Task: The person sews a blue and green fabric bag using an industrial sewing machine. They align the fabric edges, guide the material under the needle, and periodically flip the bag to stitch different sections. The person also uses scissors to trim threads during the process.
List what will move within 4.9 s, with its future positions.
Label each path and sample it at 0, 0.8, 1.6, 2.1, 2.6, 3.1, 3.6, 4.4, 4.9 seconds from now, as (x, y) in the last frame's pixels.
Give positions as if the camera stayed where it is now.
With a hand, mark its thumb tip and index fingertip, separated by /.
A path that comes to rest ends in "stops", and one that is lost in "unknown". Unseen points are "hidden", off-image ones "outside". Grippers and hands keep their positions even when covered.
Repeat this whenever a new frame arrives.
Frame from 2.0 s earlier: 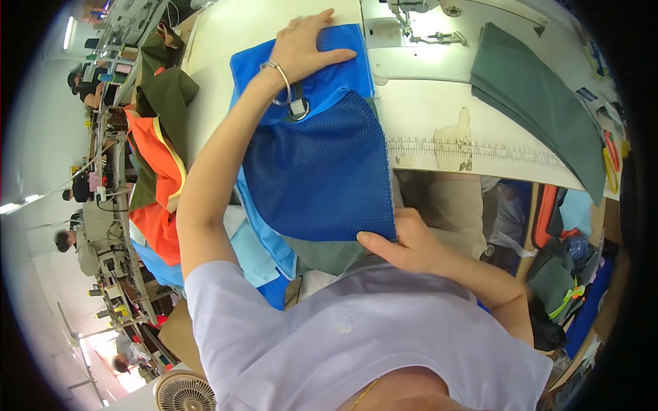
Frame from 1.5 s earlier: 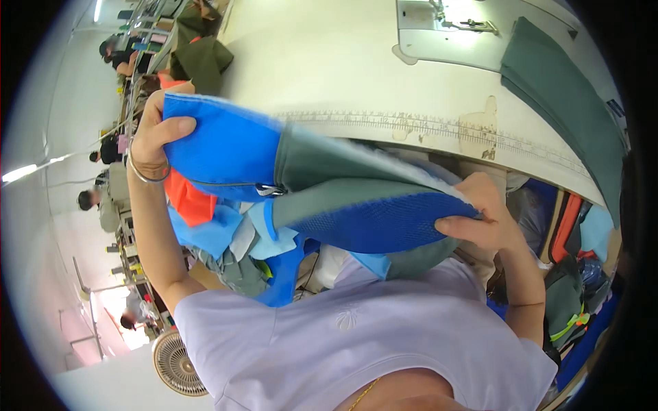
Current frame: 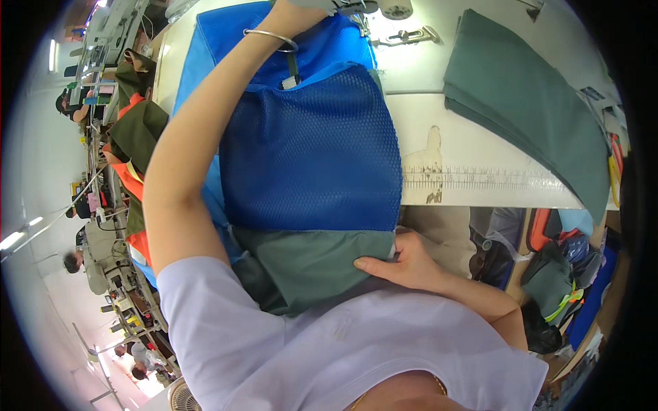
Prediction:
blue and green fabric bag: (303, 154) (254, 172) (293, 147) (292, 141) (299, 154) (298, 145) (295, 140) (291, 150) (289, 155)
left hand: (333, 4)/(333, 1) (306, 110)/(299, 66) (344, 63)/(343, 62) (343, 64)/(347, 62) (355, 81)/(357, 59) (355, 77)/(361, 64) (351, 64)/(351, 59) (353, 73)/(358, 64) (341, 92)/(366, 67)
right hand: (358, 265)/(352, 252) (286, 294)/(313, 283) (359, 254)/(380, 250) (377, 84)/(381, 73) (381, 80)/(378, 69) (378, 74)/(375, 62) (406, 112)/(381, 91) (390, 160)/(369, 135) (400, 178)/(377, 135)

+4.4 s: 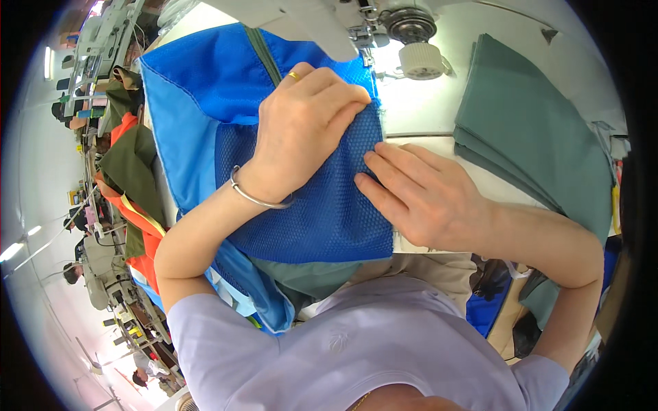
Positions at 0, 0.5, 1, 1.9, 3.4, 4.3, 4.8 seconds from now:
blue and green fabric bag: (288, 195) (286, 198) (293, 186) (290, 176) (298, 173) (299, 174) (300, 192)
left hand: (353, 105)/(358, 97) (340, 127)/(367, 101) (346, 105)/(366, 83) (353, 84)/(367, 71) (340, 73)/(360, 59) (348, 72)/(360, 51) (236, 237)/(238, 241)
right hand: (391, 201)/(369, 178) (401, 218)/(379, 177) (408, 193)/(381, 155) (412, 171)/(378, 134) (439, 19)/(449, 9) outside (386, 242)/(389, 210)

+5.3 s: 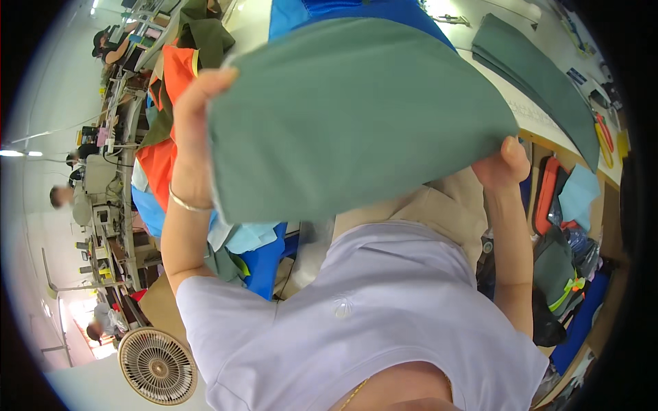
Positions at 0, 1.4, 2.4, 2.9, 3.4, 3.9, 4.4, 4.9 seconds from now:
blue and green fabric bag: (355, 113) (356, 86) (358, 81) (359, 79) (364, 69) (359, 79) (359, 71) (356, 78)
left hand: (219, 78)/(234, 83) (418, 58)/(420, 28) (410, 57)/(389, 63) (400, 56)/(377, 56) (392, 46)/(374, 51) (403, 61)/(381, 62) (404, 59)/(394, 56) (390, 71)/(413, 58)
right hand: (498, 156)/(464, 107) (369, 180)/(366, 172) (386, 158)/(395, 188) (400, 145)/(405, 177) (400, 145)/(412, 171) (409, 165)/(414, 171) (417, 133)/(427, 106) (423, 130)/(428, 107)

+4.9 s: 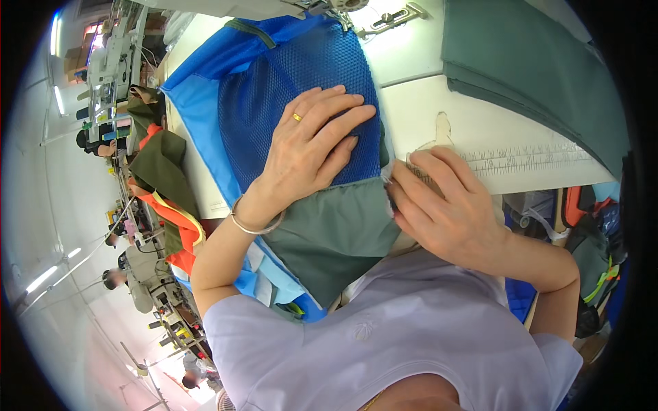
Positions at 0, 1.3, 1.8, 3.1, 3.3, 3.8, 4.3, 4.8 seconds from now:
blue and green fabric bag: (303, 185) (316, 162) (307, 129) (302, 158) (304, 161) (303, 141) (301, 155) (312, 132)
left hand: (345, 137)/(366, 110) (355, 120)/(382, 99) (330, 65)/(358, 46) (329, 105)/(362, 78) (334, 110)/(370, 79) (326, 78)/(360, 49) (279, 66)/(287, 44) (316, 287)/(290, 267)
right hand: (404, 213)/(403, 183) (428, 182)/(416, 161) (418, 104)/(403, 90) (406, 169)/(400, 152) (410, 173)/(398, 156) (401, 159)/(378, 120) (398, 132)/(376, 103) (416, 95)/(403, 81)

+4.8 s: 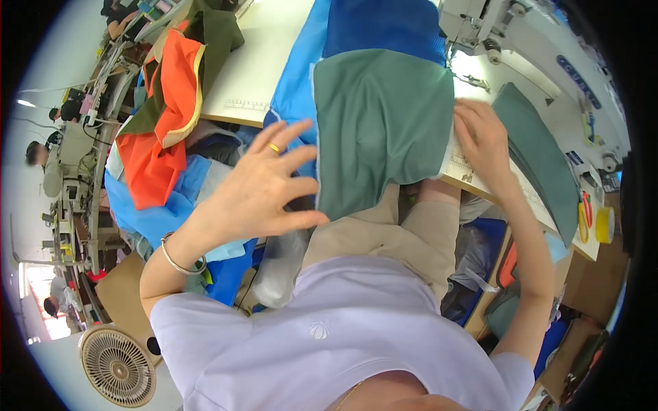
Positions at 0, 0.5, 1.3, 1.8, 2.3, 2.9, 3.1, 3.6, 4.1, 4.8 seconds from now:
blue and green fabric bag: (375, 103) (374, 163) (362, 133) (379, 121) (369, 113) (378, 116) (375, 117) (372, 105) (367, 118) (363, 119)
left hand: (320, 218)/(307, 185) (290, 201)/(331, 129) (326, 24)/(313, 34) (398, 51)/outside (357, 45)/(349, 40) (425, 79)/(435, 92) (414, 92)/(425, 99) (394, 162)/(402, 158) (416, 119)/(446, 105) (434, 91)/(437, 93)
right hand: (460, 123)/(457, 111) (447, 188)/(438, 171) (384, 237)/(377, 224) (354, 231)/(346, 234) (348, 246)/(349, 249) (350, 256)/(363, 270) (348, 257)/(364, 273) (363, 229)/(371, 260) (359, 227)/(367, 258) (363, 228)/(358, 239)

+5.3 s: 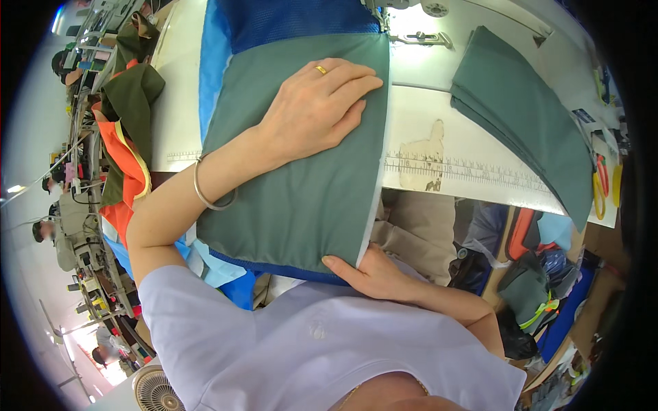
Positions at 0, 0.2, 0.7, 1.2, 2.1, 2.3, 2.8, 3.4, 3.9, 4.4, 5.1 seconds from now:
blue and green fabric bag: (293, 149) (295, 151) (294, 146) (297, 150) (300, 116) (300, 127) (293, 160) (297, 158) (301, 130) (300, 145) (301, 138)
left hand: (354, 100)/(380, 81) (356, 101)/(385, 84) (383, 85)/(382, 89) (362, 99)/(383, 84) (364, 62)/(386, 48) (353, 106)/(378, 74) (332, 100)/(364, 76) (314, 93)/(346, 74) (293, 69)/(316, 38) (357, 75)/(385, 82) (342, 121)/(354, 125)
right hand: (326, 261)/(329, 257) (327, 259)/(328, 254) (325, 261)/(329, 260) (326, 260)/(329, 254) (333, 239)/(338, 215) (335, 294)/(323, 257) (313, 308)/(321, 288) (329, 286)/(316, 262) (331, 237)/(338, 243) (317, 281)/(302, 273) (326, 279)/(315, 273)

